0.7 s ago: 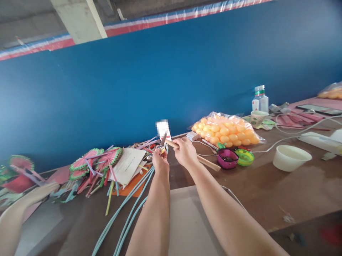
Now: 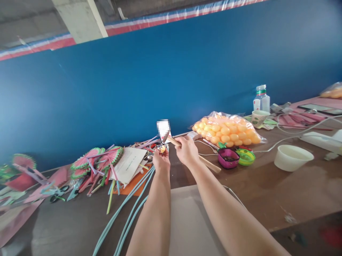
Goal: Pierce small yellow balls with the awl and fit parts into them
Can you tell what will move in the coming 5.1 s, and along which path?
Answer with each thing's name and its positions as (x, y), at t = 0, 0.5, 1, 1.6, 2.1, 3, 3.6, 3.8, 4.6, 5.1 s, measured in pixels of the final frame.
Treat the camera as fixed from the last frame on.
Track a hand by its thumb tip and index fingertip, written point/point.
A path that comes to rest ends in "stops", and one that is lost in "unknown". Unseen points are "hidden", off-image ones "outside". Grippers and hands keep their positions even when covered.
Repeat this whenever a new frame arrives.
wooden-handled hammer with pointed head: (193, 155) (192, 155) (193, 157) (201, 164) stops
small yellow ball: (162, 149) (161, 150) (162, 151) (162, 149) (167, 148) (170, 148) (168, 150) (167, 150) (170, 152) (170, 151)
left hand: (156, 149)/(158, 147) (156, 149)/(158, 147) (157, 149)/(158, 148) (156, 148)/(160, 146) (162, 145)/(166, 144) (166, 144)/(169, 144) (164, 146)/(167, 147) (162, 147)/(166, 148) (165, 148)/(168, 149) (165, 147)/(168, 149)
right hand: (178, 147)/(174, 142) (178, 147)/(174, 143) (177, 149)/(173, 145) (183, 158)/(182, 155) (171, 144)/(171, 144) (172, 143)/(172, 147) (173, 144)/(175, 146) (176, 143)/(177, 144) (232, 154)/(237, 157) (231, 158)/(229, 159)

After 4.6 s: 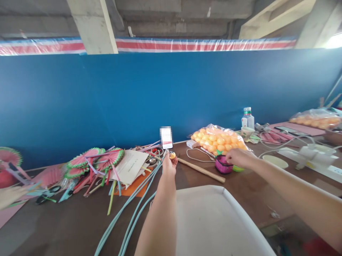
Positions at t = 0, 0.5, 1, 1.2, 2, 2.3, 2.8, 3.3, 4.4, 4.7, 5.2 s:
right hand: (229, 161)/(233, 164) (228, 165)/(226, 165) (226, 159)/(226, 162) (222, 158)/(222, 157) (176, 149)/(178, 150) (174, 150)/(176, 151) (174, 151)/(175, 150) (177, 149)/(176, 148) (179, 147)/(180, 147) (174, 151)/(175, 152) (173, 153)/(174, 153)

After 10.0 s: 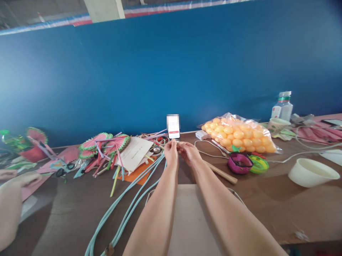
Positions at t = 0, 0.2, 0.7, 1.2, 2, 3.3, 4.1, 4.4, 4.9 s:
wooden-handled hammer with pointed head: (210, 166) (210, 166) (210, 166) (210, 166) (206, 158) (201, 154) stops
left hand: (175, 138)/(175, 142) (175, 138)/(176, 143) (174, 138)/(175, 144) (172, 139)/(174, 143) (168, 143)/(169, 143) (168, 143)/(168, 143) (168, 143)/(167, 142) (167, 143)/(167, 141) (166, 143)/(167, 139)
right hand: (178, 144)/(181, 145) (177, 144)/(180, 145) (179, 141)/(181, 145) (179, 140)/(181, 145) (190, 147)/(189, 142) (188, 145)/(184, 139) (188, 145)/(183, 140) (189, 142)/(186, 137) (188, 144)/(182, 139)

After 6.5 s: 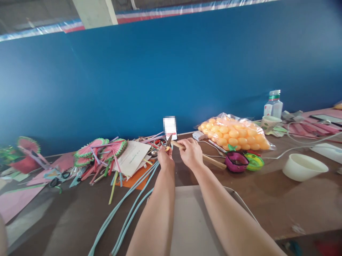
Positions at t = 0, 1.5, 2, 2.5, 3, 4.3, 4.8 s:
wooden-handled hammer with pointed head: (197, 154) (205, 166) stops
left hand: (163, 146)/(163, 145) (165, 142)/(171, 140) (163, 143)/(171, 142) stops
right hand: (184, 147)/(178, 143) (183, 151)/(182, 149) (186, 148)/(183, 146) (205, 132)/(202, 133) (242, 162)/(241, 162) unknown

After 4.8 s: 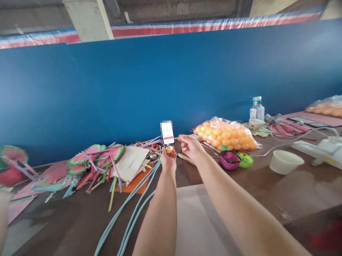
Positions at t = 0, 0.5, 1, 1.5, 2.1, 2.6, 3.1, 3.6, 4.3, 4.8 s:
left hand: (164, 147)/(169, 146) (168, 145)/(171, 146) (170, 145)/(171, 147) (173, 143)/(172, 145) stops
right hand: (180, 138)/(181, 137) (177, 146)/(178, 145) (176, 146)/(178, 147) stops

